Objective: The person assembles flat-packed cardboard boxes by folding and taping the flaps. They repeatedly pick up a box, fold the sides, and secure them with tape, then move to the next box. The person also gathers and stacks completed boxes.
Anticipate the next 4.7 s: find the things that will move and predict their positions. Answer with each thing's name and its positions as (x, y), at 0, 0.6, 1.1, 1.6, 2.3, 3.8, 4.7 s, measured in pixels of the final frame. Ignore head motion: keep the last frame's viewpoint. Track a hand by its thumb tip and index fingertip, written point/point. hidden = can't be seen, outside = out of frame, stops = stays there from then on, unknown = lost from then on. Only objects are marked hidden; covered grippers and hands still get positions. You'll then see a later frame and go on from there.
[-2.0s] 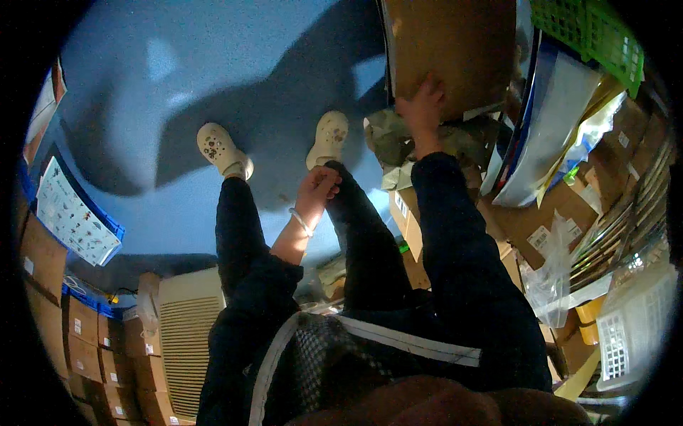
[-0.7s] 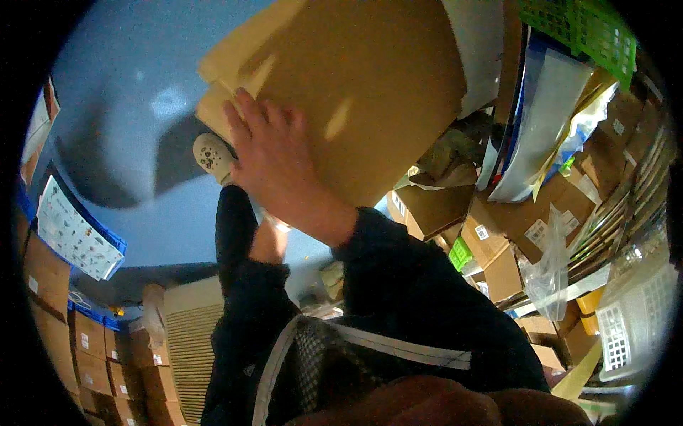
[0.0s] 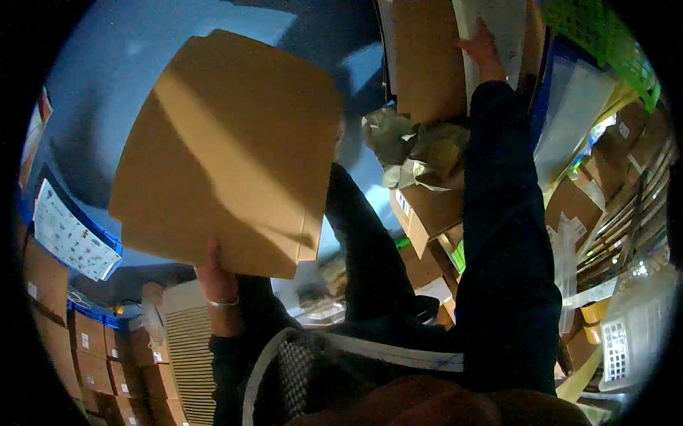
large flat brown cardboard sheets: (226, 154) (221, 164) (222, 166) (221, 163) (231, 166) (347, 328) (330, 391)
white sheet stack: (495, 37) (510, 32) (492, 44) (492, 44) (492, 44) hidden hidden
left hand: (213, 244)/(205, 230) (222, 239)/(216, 229) (222, 237)/(220, 229) (224, 233)/(222, 225) (214, 277)/(218, 260) (354, 328)/(350, 322) (359, 408)/(355, 405)
right hand: (456, 40)/(484, 23) (479, 39)/(490, 34) (410, 106)/(438, 74) (418, 116)/(439, 97) (326, 335)/(307, 329) (374, 359)/(364, 347) (299, 406)/(304, 408)

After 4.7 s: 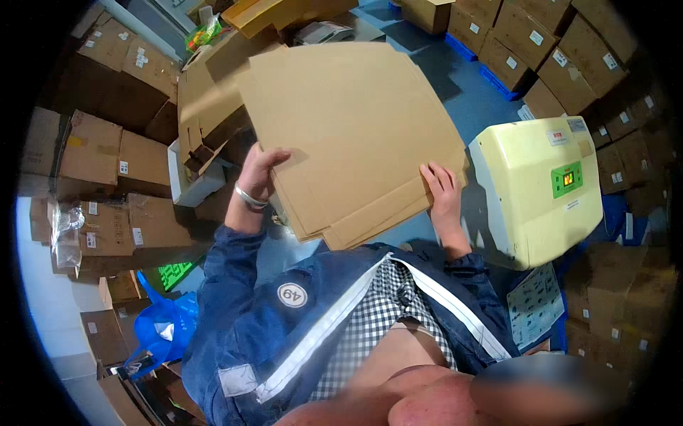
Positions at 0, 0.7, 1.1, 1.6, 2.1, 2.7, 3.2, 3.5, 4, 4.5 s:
large flat brown cardboard sheets: (347, 138) (256, 8) (273, 10) (257, 10) (267, 23) stops
left hand: (283, 151)/(291, 137) (239, 34)/(246, 33) (272, 18)/(273, 21) (245, 28)/(250, 37) (393, 50)/(393, 53) (354, 2)/(352, 4) (299, 7)/(303, 10) (290, 10)/(292, 10) (326, 7)/(328, 10) (320, 1)/(318, 4)
right hand: (434, 186)/(426, 166) (454, 76)/(456, 72) (501, 144)/(498, 148) (478, 56)/(477, 57) (492, 58)/(492, 61) (435, 13)/(434, 15) outside/(404, 1) outside (371, 4)/(372, 8) outside

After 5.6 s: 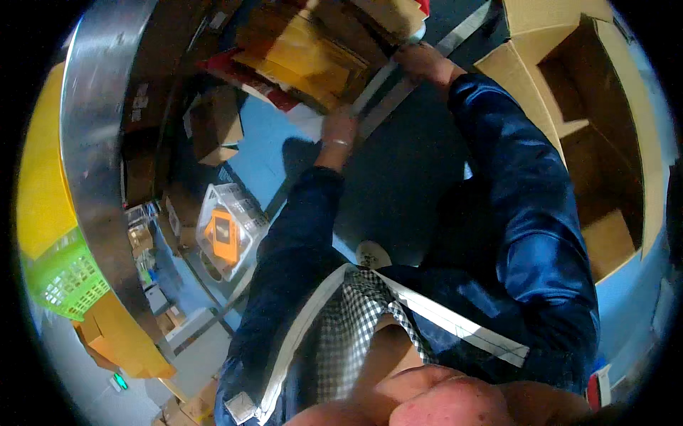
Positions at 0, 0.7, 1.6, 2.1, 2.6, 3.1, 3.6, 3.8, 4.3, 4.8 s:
bunch of yellow and brown cardboard strips: (293, 69) (283, 86) (238, 115) (243, 114) (242, 118) (249, 120) (251, 117) (244, 113) (232, 122) (234, 115)
white bin of cardboard pieces: (326, 59) (315, 73) (291, 90) stops
left hand: (354, 116)/(348, 108) (334, 151)/(332, 137) (264, 145)/(257, 134) (269, 151)/(264, 142) (259, 142)/(260, 134) (266, 147)/(261, 138) (264, 140)/(262, 132) (260, 139)/(256, 130) (262, 147)/(244, 140) (259, 139)/(258, 126)
right hand: (417, 75)/(399, 61) (314, 96)/(311, 84) (307, 113)/(320, 100) (331, 93)/(339, 81) (293, 147)/(301, 137) (338, 97)/(344, 80) (311, 88)/(318, 83) (287, 135)/(297, 132) (342, 96)/(349, 84) (286, 167)/(276, 154)

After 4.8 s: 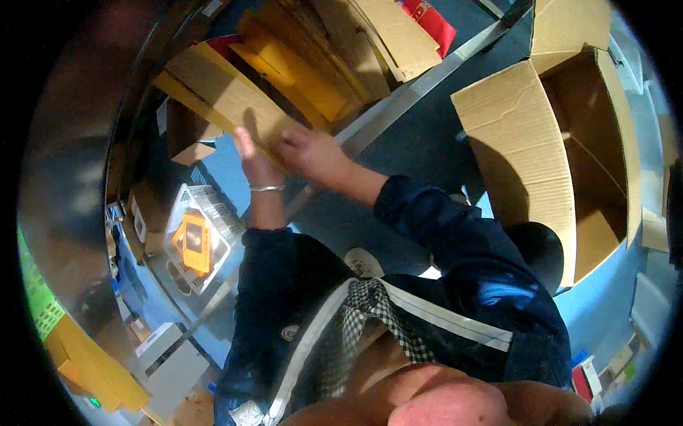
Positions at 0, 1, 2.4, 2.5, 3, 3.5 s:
bunch of yellow and brown cardboard strips: (229, 98) (238, 112) (256, 103) (258, 105) (262, 106) (274, 95)
notched yellow cardboard strips: hidden (410, 18) (414, 27) (423, 18) (392, 17) (414, 15)
left hand: (257, 128)/(254, 114) (257, 141)/(249, 130) (270, 136)/(258, 122) (270, 137)/(259, 124) (272, 138)/(262, 125) (275, 136)/(267, 109)
right hand: (286, 163)/(275, 147) (419, 33)/(420, 31) (421, 31)/(420, 16) (430, 25)/(436, 12) (404, 57)/(412, 32) (428, 31)/(430, 21)

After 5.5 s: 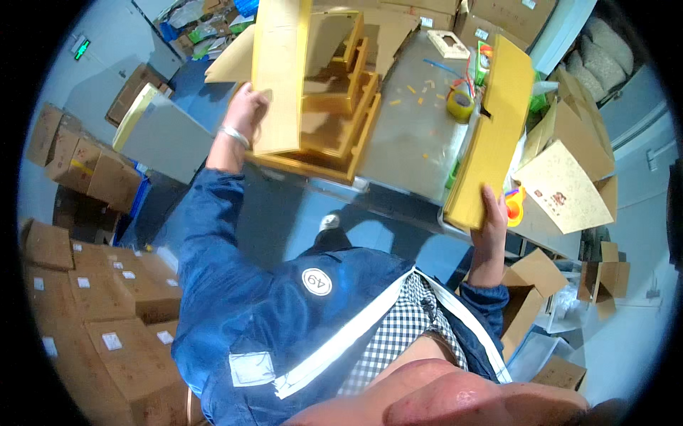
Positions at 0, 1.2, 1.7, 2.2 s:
bunch of yellow and brown cardboard strips: (280, 69) (286, 72) (278, 90) (276, 117)
notched yellow cardboard strips: (493, 133) (334, 48) (340, 70) (337, 97)
stack of yellow cardboard trays: (326, 106) (326, 106) (319, 118) (317, 132)
left hand: (268, 97)/(272, 83) (244, 52)/(246, 58) (230, 59)/(241, 72) (223, 81)/(234, 86)
right hand: (490, 187)/(485, 171) (357, 55)/(368, 57) (383, 69)/(388, 76) (376, 100)/(376, 103)

